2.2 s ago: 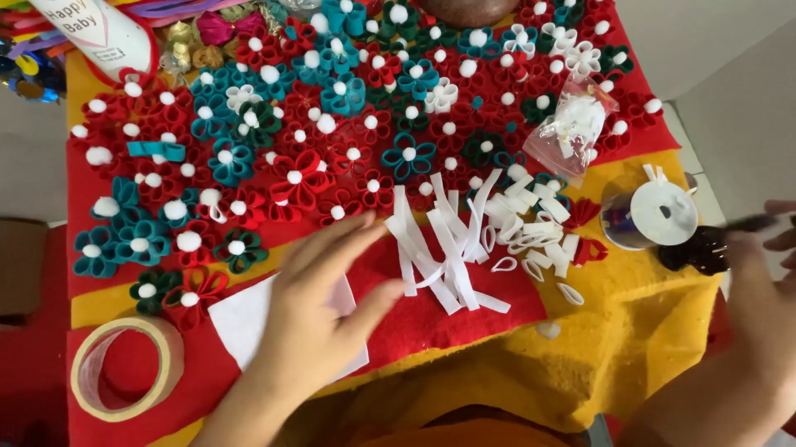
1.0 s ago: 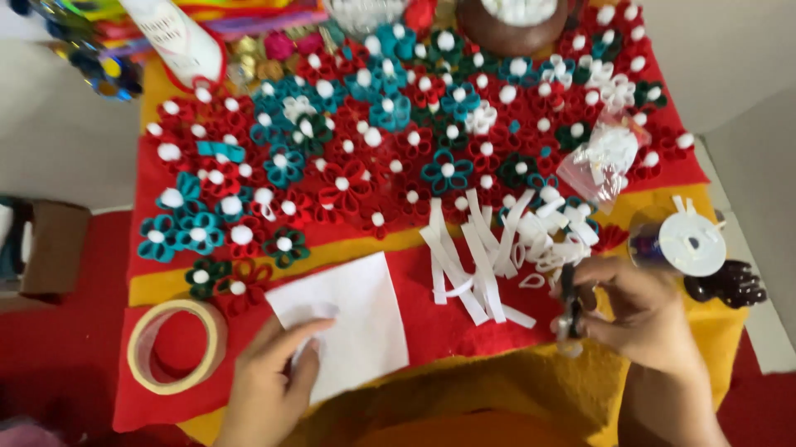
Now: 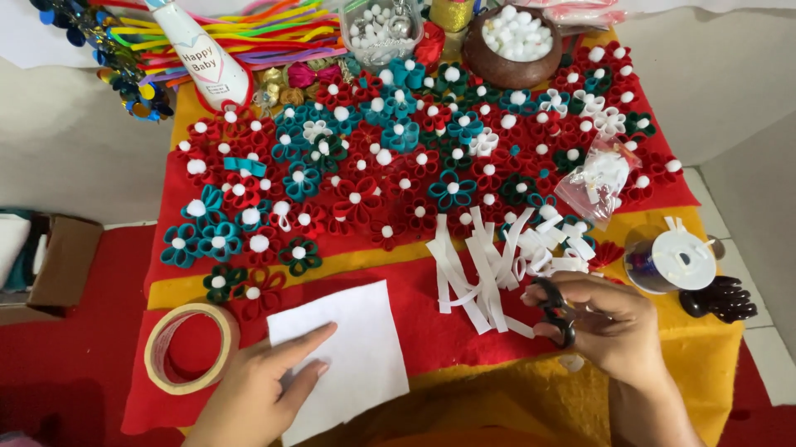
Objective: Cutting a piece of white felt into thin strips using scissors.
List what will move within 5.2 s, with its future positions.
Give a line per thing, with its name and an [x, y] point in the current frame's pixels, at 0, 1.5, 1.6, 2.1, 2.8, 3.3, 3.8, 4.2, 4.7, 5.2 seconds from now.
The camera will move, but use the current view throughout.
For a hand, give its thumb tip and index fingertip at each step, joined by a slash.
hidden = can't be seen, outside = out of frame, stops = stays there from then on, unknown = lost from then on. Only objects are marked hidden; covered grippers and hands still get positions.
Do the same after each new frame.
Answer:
white felt sheet: [341, 356] [425, 294] [417, 297] [399, 254] [402, 252] [406, 252] [439, 237] [406, 208] [407, 209] [415, 211]
black-handled scissors: [556, 310] [548, 309] [554, 311] [509, 324] [495, 323] [498, 322] [524, 307] [501, 272] [495, 288] [507, 289]
left hand: [324, 368]/[336, 325] [402, 334]/[404, 289] [393, 333]/[390, 277] [383, 314]/[363, 251] [393, 320]/[374, 255] [396, 321]/[382, 261] [417, 285]/[431, 247] [399, 261]/[392, 216] [403, 268]/[406, 235] [414, 272]/[406, 223]
right hand: [535, 334]/[538, 297] [513, 340]/[518, 305] [531, 344]/[531, 303] [519, 358]/[501, 341] [506, 353]/[492, 339] [513, 352]/[501, 346] [542, 338]/[515, 327] [522, 306]/[495, 289] [501, 319]/[490, 299] [519, 325]/[499, 301]

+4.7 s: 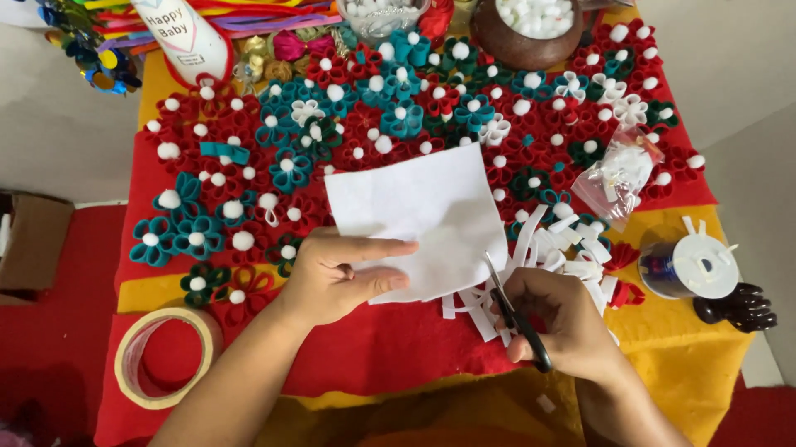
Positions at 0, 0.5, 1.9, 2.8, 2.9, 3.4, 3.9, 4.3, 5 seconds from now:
left hand: [407, 284]/[411, 247] [418, 287]/[411, 234] [415, 283]/[405, 222] [412, 294]/[405, 241] [413, 297]/[404, 242] [418, 306]/[410, 246] [417, 305]/[407, 247] [419, 310]/[411, 255] [413, 297]/[409, 256]
right hand: [519, 348]/[500, 314] [540, 357]/[510, 317] [515, 347]/[513, 325] [522, 356]/[517, 340] [524, 359]/[519, 341] [530, 361]/[518, 336] [524, 361]/[516, 339] [525, 357]/[506, 333] [521, 362]/[515, 338]

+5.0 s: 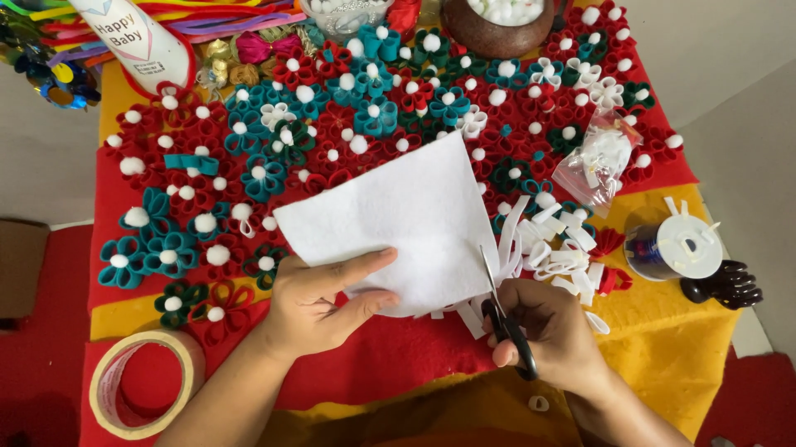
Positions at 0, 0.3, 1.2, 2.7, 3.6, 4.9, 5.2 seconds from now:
white felt sheet: [394, 230] [397, 235] [395, 238] [399, 245] [403, 253] stops
left hand: [393, 298]/[385, 256] [397, 304]/[389, 265] [399, 307]/[391, 270] [402, 320]/[392, 275] [401, 313]/[389, 262] [402, 320]/[392, 273] [402, 318]/[391, 271]
right hand: [506, 358]/[501, 332] [508, 357]/[487, 325] [499, 350]/[501, 330] [501, 347]/[504, 328] [502, 351]/[482, 315] [502, 349]/[491, 322] [492, 340]/[497, 326]

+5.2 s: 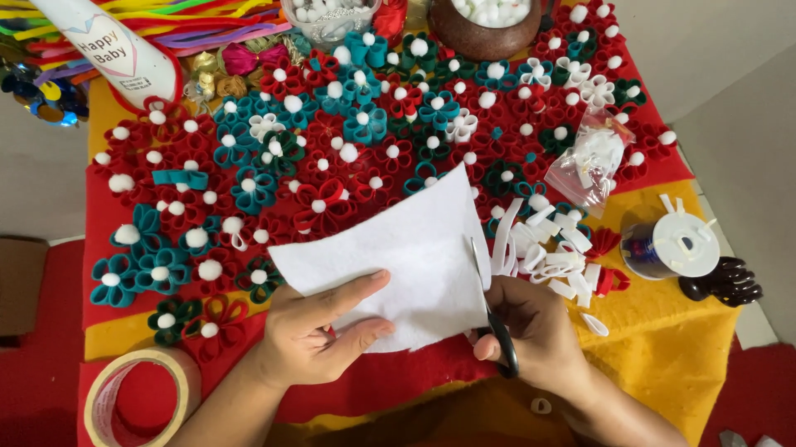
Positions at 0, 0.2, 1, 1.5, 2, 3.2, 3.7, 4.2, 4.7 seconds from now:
white felt sheet: [391, 266] [391, 265] [394, 270] [396, 273] [393, 273] [399, 276] [400, 277] [404, 280] [408, 284]
black-handled scissors: [489, 308] [488, 306] [489, 303] [489, 303] [488, 296] [494, 294] [493, 292] stops
left hand: [391, 325]/[378, 279] [392, 324]/[377, 278] [393, 329]/[380, 282] [393, 331]/[383, 286] [392, 329]/[382, 285] [394, 332]/[387, 286] [395, 335]/[388, 286] [398, 336]/[391, 287] [399, 341]/[392, 292]
right hand: [482, 345]/[489, 330] [483, 343]/[489, 331] [486, 343]/[491, 326] [490, 343]/[497, 324] [485, 333]/[487, 314] [496, 336]/[485, 308] [496, 337]/[498, 314] [496, 334]/[501, 314] [508, 337]/[492, 308]

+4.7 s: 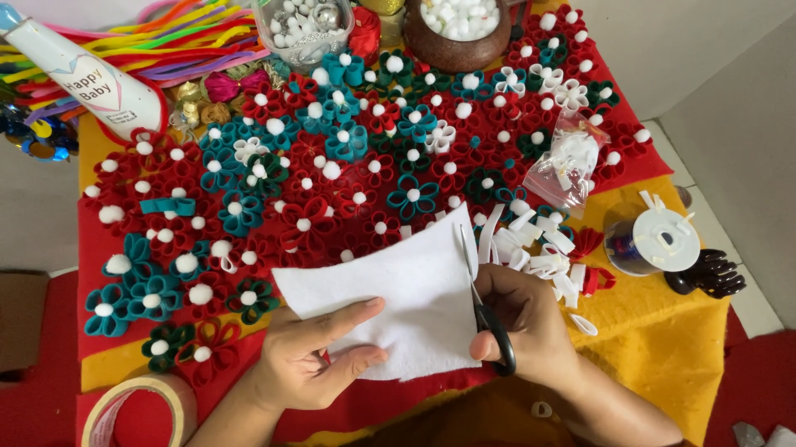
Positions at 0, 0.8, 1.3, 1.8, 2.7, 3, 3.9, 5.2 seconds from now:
white felt sheet: [389, 298] [389, 300] [395, 307] [395, 307] [397, 314] [397, 313] [393, 311] [353, 254]
black-handled scissors: [478, 300] [477, 298] [481, 300] [478, 292] [482, 295] [482, 294] [480, 289] [471, 343]
left hand: [384, 354]/[373, 307] [387, 357]/[376, 309] [389, 359]/[380, 311] [388, 359]/[379, 308] [391, 363]/[382, 310] [390, 363]/[383, 311] [389, 362]/[380, 308] [376, 329]/[335, 268]
right hand: [484, 345]/[474, 316] [482, 344]/[485, 321] [485, 343]/[473, 310] [481, 337]/[479, 314] [484, 340]/[479, 309] [484, 340]/[477, 307] [482, 336]/[493, 313] [484, 399]/[480, 353]

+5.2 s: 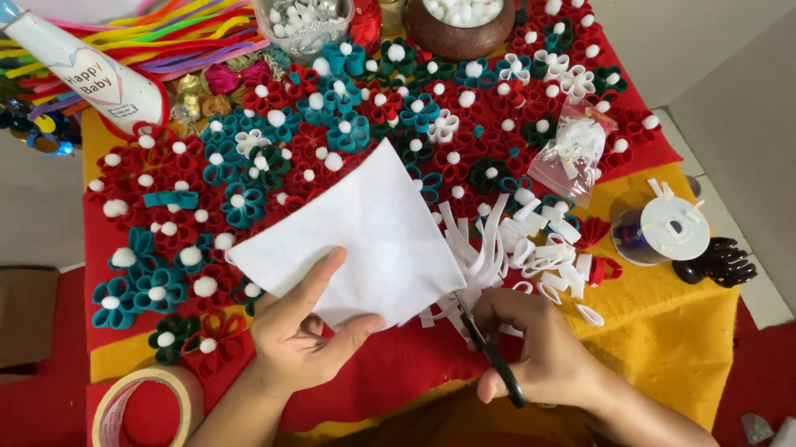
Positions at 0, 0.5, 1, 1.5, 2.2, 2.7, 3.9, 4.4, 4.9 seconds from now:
white felt sheet: [354, 245] [358, 246] [356, 248] [367, 258] [361, 251] [363, 261] [366, 265] stops
black-handled scissors: [475, 333] [474, 322] [473, 317] [477, 323] [474, 324] [472, 325] [477, 333] [472, 329] [473, 328]
left hand: [379, 320]/[336, 258] [385, 323]/[345, 265] [384, 323]/[344, 265] [392, 335]/[356, 276] [376, 315]/[348, 277] [381, 323]/[356, 289] [389, 329]/[354, 282] [390, 333]/[355, 287] [388, 338]/[352, 289]
right hand: [488, 388]/[484, 344] [481, 368]/[491, 335] [474, 364]/[496, 336] [485, 372]/[487, 339] [476, 378]/[487, 342] [474, 376]/[480, 339] [493, 391]/[480, 343] [485, 383]/[473, 338] [480, 379]/[479, 343]

